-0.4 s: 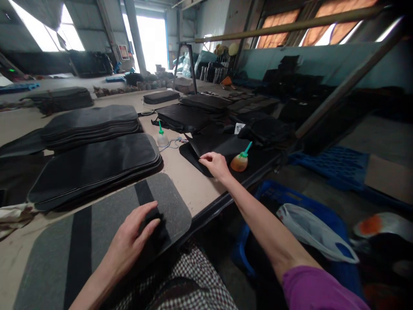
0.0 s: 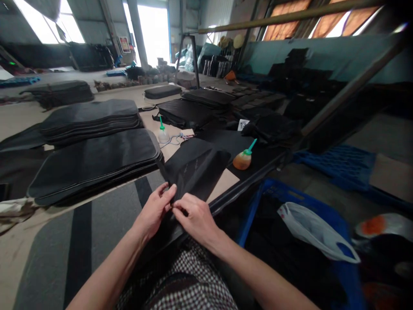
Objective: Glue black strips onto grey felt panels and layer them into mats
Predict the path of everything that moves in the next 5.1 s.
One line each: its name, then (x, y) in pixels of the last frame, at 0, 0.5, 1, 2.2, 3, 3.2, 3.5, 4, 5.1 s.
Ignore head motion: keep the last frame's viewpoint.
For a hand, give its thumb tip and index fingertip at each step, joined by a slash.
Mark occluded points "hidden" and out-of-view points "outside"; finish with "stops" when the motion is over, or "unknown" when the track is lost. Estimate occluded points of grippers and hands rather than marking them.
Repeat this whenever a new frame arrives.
black fabric sheet with printed lettering: (195, 171) (183, 191) (182, 188) (185, 211) (191, 215) stops
black fabric offcut: hidden hidden hidden hidden (221, 160) (254, 166) (273, 184) (267, 186) (278, 187)
left hand: (175, 187)/(175, 185) (163, 203)/(162, 198) (155, 207)/(149, 192) (165, 223)/(165, 210) (168, 229)/(168, 218) (169, 225)/(168, 217) (172, 222)/(170, 215) (175, 221)/(171, 212) (176, 222)/(170, 213)
right hand: (175, 207)/(173, 210) (210, 158)/(212, 152) (210, 157)/(215, 158) (221, 190)/(218, 187) (240, 163)/(244, 165) (273, 170)/(277, 172) (297, 180)/(295, 177) (287, 176)/(283, 177) (282, 195)/(282, 176)

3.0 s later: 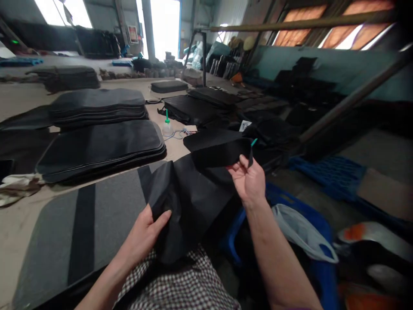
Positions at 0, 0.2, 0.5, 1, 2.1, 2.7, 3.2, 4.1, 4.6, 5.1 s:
black fabric offcut: (223, 153) (252, 162) (268, 181) (262, 181) (272, 182) (254, 187) (252, 191) (248, 202) hidden hidden
left hand: (169, 209)/(169, 202) (171, 206)/(169, 202) (173, 204)/(171, 200) (176, 204)/(171, 197) (177, 204)/(170, 199) (176, 206)/(171, 198) (176, 207)/(170, 198) (176, 205)/(172, 198) (175, 205)/(171, 196) (169, 202)/(170, 192)
right hand: (240, 157)/(244, 159) (269, 166)/(272, 168) (289, 178)/(288, 176) (281, 172)/(277, 174) (274, 189)/(276, 173) (258, 193)/(252, 181) (255, 198)/(246, 189) (262, 189)/(264, 180) (222, 171)/(226, 168) (228, 166)/(230, 169)

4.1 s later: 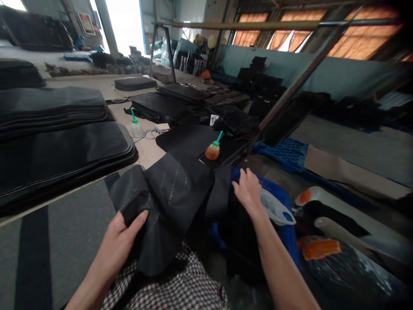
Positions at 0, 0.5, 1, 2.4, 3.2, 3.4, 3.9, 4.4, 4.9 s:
black fabric sheet with printed lettering: (165, 202) (163, 201) (165, 194) (72, 241) (74, 240) (75, 239) (76, 237) (78, 238) (79, 237)
left hand: (146, 211)/(144, 204) (144, 211)/(143, 202) (136, 210)/(139, 198) unknown
right hand: (230, 177)/(232, 169) (196, 166)/(200, 162) (201, 160)/(203, 163) (142, 196)/(142, 182) (145, 196)/(145, 182) (145, 196)/(144, 183) (147, 195)/(146, 183) stops

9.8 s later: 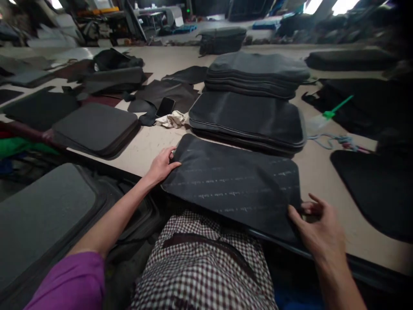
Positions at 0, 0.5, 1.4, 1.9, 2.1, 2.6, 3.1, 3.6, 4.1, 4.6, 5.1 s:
left hand: (180, 163)/(177, 149) (179, 163)/(185, 158) (173, 158)/(172, 155) (216, 197)/(218, 178) (190, 195)/(191, 180) (167, 173)/(165, 165) (163, 171)/(160, 160) (251, 182)/(244, 159) (183, 158)/(177, 145) (207, 194)/(206, 171) (176, 154)/(173, 143)
right hand: (291, 205)/(310, 192) (295, 206)/(285, 193) (301, 194)/(294, 192) (269, 184)/(272, 172) (270, 184)/(272, 172) (270, 185)/(271, 173) (270, 184)/(272, 172) (270, 184)/(273, 172) (277, 183)/(278, 173) (246, 199)/(256, 183) (296, 187)/(304, 175)

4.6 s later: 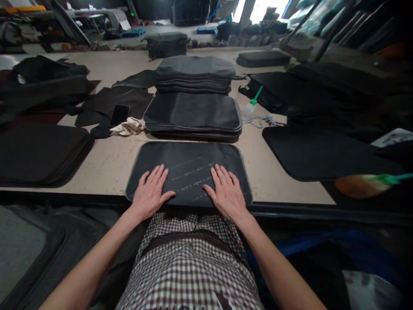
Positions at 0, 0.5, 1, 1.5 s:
left hand: (173, 191)/(169, 171) (136, 161)/(132, 151) (157, 151)/(154, 142) (143, 145)/(143, 149)
right hand: (206, 186)/(212, 170) (240, 164)/(244, 153) (228, 153)/(230, 145) (235, 151)/(236, 154)

